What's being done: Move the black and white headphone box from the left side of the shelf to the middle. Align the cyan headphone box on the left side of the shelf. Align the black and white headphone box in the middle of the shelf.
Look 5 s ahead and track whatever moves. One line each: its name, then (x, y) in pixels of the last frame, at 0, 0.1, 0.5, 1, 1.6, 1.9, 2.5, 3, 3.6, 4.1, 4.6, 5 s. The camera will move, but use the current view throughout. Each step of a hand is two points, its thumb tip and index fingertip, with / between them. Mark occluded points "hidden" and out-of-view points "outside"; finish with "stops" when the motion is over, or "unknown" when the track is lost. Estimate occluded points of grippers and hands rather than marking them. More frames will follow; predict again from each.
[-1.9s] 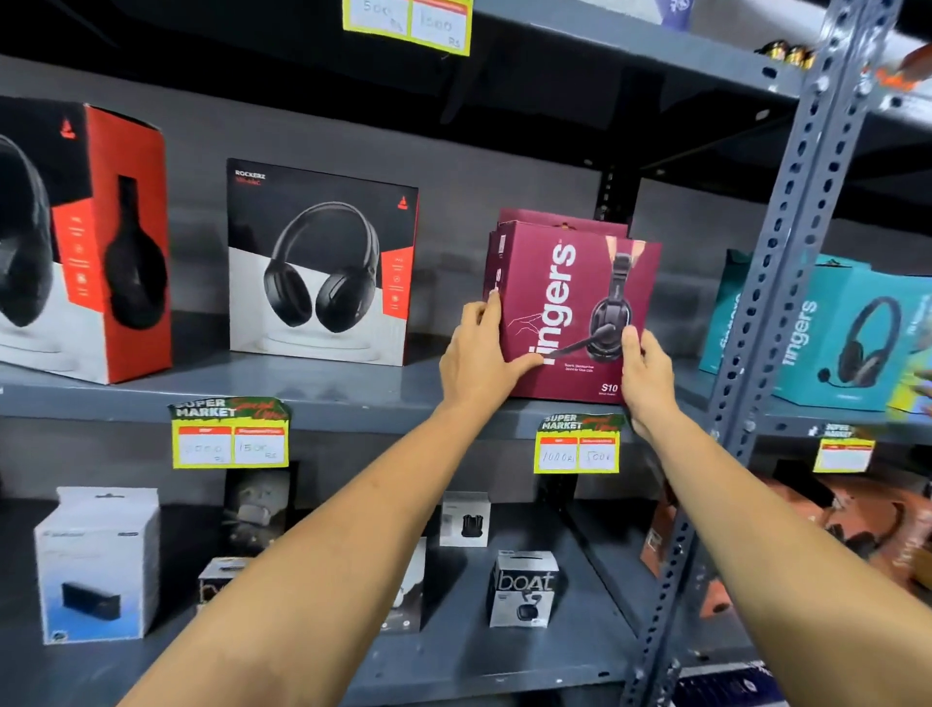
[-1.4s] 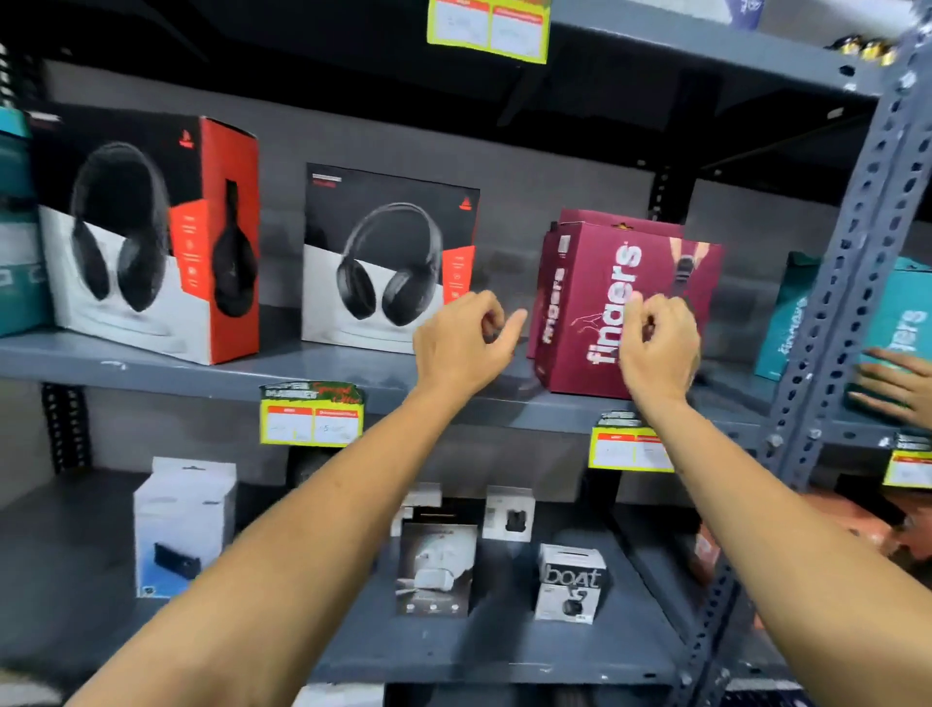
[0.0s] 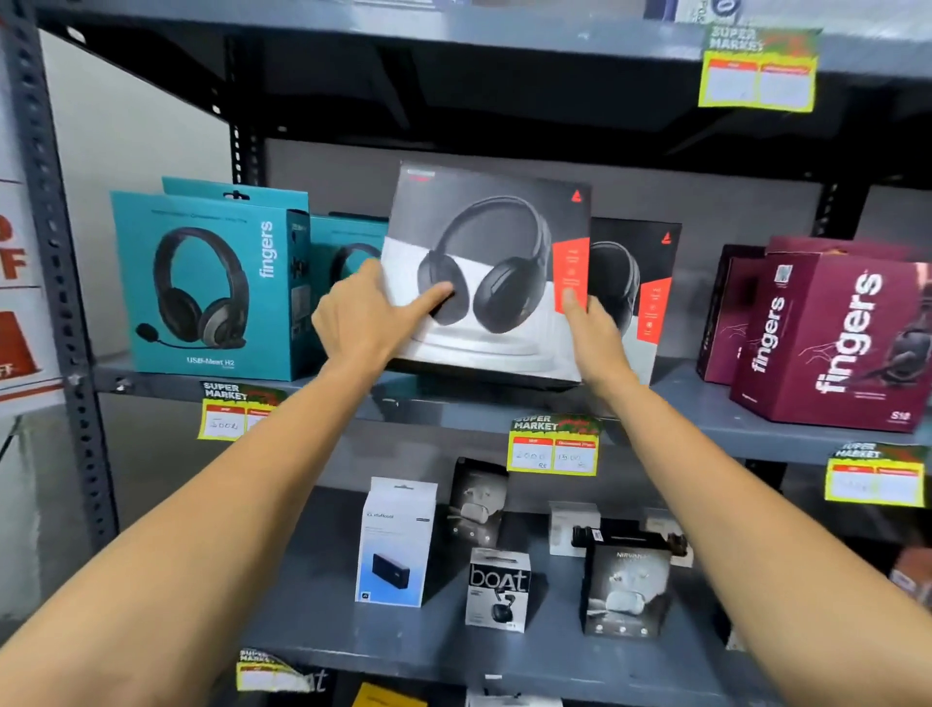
cyan Fingers headphone box: (208, 283) (208, 283) (208, 283) (208, 283) (208, 283) (208, 283) (369, 294) (386, 295) (381, 294) (346, 291) stops
black and white Rockerz headphone box: (486, 274) (509, 258) (604, 273) (628, 306) (641, 310) (641, 310) (641, 310) (641, 310) (641, 310) (641, 310) (633, 308) (608, 303)
left hand: (447, 279)/(376, 298) (470, 262)/(395, 283) (564, 321)/(507, 305) (591, 356)/(547, 322) (370, 349)/(344, 343) (228, 311)/(131, 298) (326, 328)/(280, 298) (344, 339)/(337, 329) (343, 340)/(332, 325) (353, 302)/(307, 296) (575, 369)/(480, 329) (569, 363)/(523, 339)
right hand: (566, 288)/(554, 297) (593, 273)/(577, 287) (692, 298)/(685, 282) (698, 338)/(693, 316) (527, 358)/(557, 379) (329, 330)/(365, 312) (350, 304)/(392, 295) (359, 324)/(397, 313) (356, 325)/(389, 320) (517, 309)/(536, 339) (650, 375)/(689, 338) (626, 362)/(629, 345)

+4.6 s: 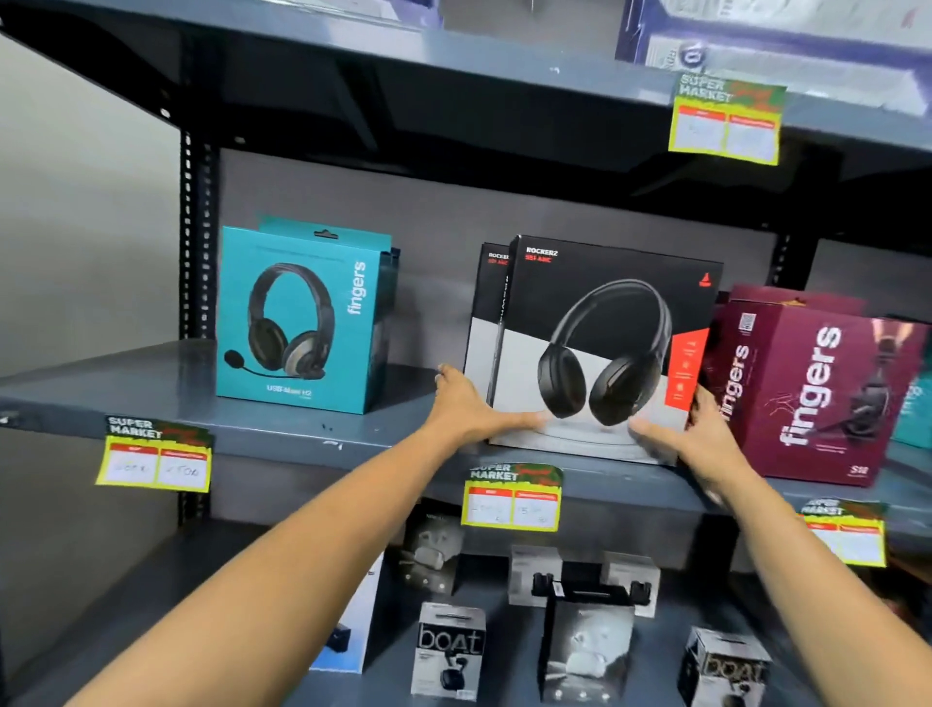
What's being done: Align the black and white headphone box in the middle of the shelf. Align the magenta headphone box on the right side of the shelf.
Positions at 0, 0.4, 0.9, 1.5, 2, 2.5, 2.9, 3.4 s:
magenta Fingers headphone box: (818, 391) (818, 391) (818, 391) (818, 391) (818, 391) (783, 382) stops
black and white Rockerz headphone box: (604, 350) (579, 343) (564, 340) stops
left hand: (544, 414)/(445, 365) (538, 406)/(490, 376) (514, 405)/(495, 379) (479, 353)/(443, 352) (839, 450)/(730, 397) (798, 436)/(727, 404) (783, 431)/(716, 401) (802, 435)/(715, 405)
right hand: (622, 422)/(659, 383) (597, 406)/(599, 387) (592, 399)/(593, 395) (655, 367)/(677, 359) (844, 395)/(907, 371) (831, 411)/(802, 396) (835, 413)/(796, 401) (837, 429)/(792, 407)

